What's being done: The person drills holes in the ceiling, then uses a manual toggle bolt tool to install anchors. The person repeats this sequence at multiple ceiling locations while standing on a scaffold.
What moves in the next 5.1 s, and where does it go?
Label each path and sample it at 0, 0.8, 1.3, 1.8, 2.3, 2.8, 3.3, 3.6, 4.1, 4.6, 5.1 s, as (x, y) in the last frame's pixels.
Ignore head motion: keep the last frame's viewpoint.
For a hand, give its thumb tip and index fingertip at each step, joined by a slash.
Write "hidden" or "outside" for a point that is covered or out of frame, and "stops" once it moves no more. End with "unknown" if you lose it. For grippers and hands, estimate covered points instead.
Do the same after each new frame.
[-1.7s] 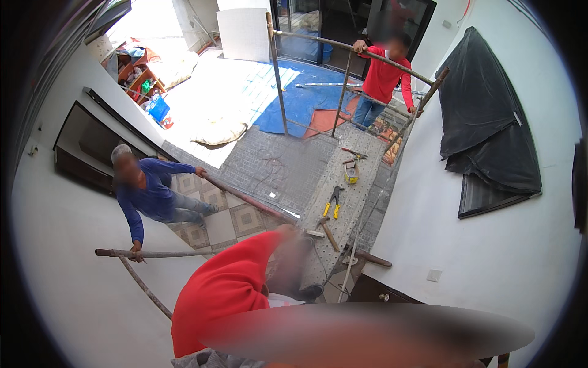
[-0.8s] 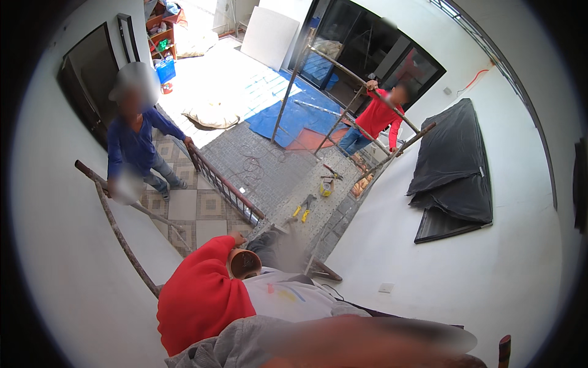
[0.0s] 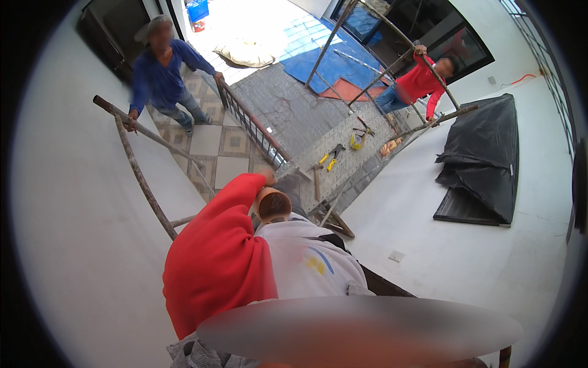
yellow corded electric drill: hidden (352, 330) (406, 324) (424, 326) (408, 329) (396, 337) (370, 348) (364, 340) (376, 320) (395, 309) (392, 308)
left hand: (277, 182)/(272, 181) (328, 204)/(329, 200) (334, 189)/(333, 188) (436, 129)/(438, 130) (516, 251)/(519, 257) (465, 354)/(454, 364) (512, 270)/(512, 269) (545, 261)/(552, 251) (559, 273)/(566, 252) (557, 277)/(566, 254) (554, 278)/(564, 259)
right hand: (349, 267)/(354, 253) (348, 344)/(363, 326) (394, 339)/(403, 322) (395, 342)/(428, 316) (380, 343)/(408, 318) (368, 345)/(390, 322) (345, 353)/(369, 336) (340, 347)/(363, 328) (361, 320)/(373, 301) (382, 313)/(392, 296) (380, 312)/(390, 296)

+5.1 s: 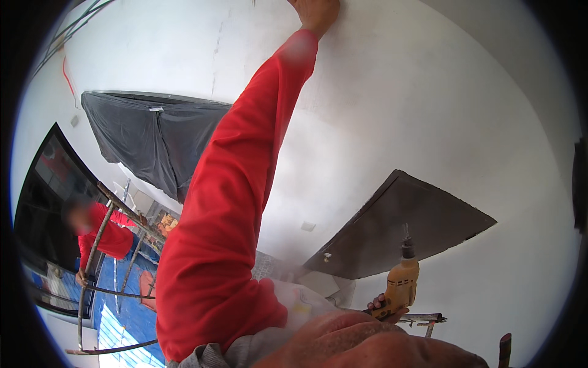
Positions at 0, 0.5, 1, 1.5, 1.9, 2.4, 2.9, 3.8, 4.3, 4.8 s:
yellow corded electric drill: (401, 285) (409, 219) (420, 180) (441, 127) (428, 113) (411, 108) (403, 86) (393, 70) (390, 68) (386, 67)
left hand: outside outside outside outside (416, 1)/outside outside outside outside outside (378, 27)/outside
right hand: (411, 309)/(386, 290) (428, 249)/(395, 220) (434, 213)/(403, 178) (450, 157)/(427, 124) (442, 140)/(413, 111) (425, 135)/(395, 103) (417, 113)/(385, 86) (408, 92)/(374, 71) (405, 91)/(372, 68) (402, 92)/(368, 66)

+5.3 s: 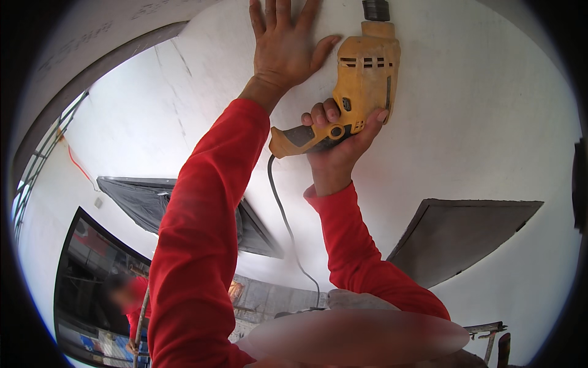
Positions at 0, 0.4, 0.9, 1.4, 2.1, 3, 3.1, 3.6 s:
yellow corded electric drill: (364, 86) (363, 81) (364, 80) (362, 79) (361, 78) (365, 80) (365, 80) (367, 68)
right hand: (392, 114)/(345, 95) (390, 108)/(340, 89) (389, 105)/(342, 85) (388, 108)/(342, 89) (380, 106)/(339, 81) (382, 108)/(342, 81) (382, 107)/(343, 81) (388, 95)/(349, 80)

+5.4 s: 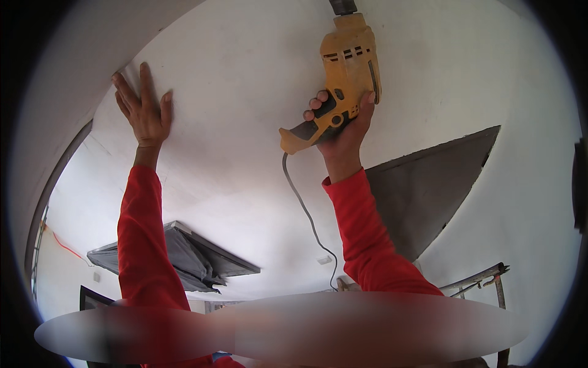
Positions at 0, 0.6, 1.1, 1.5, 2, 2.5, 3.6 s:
yellow corded electric drill: (348, 75) (335, 60) (328, 58) (324, 55) (324, 54) stops
right hand: (378, 93)/(330, 80) (360, 76)/(317, 71) (354, 76)/(311, 73) (345, 74)/(310, 71) (344, 75)/(310, 71) (341, 75)/(305, 69) (333, 75)/(302, 66)

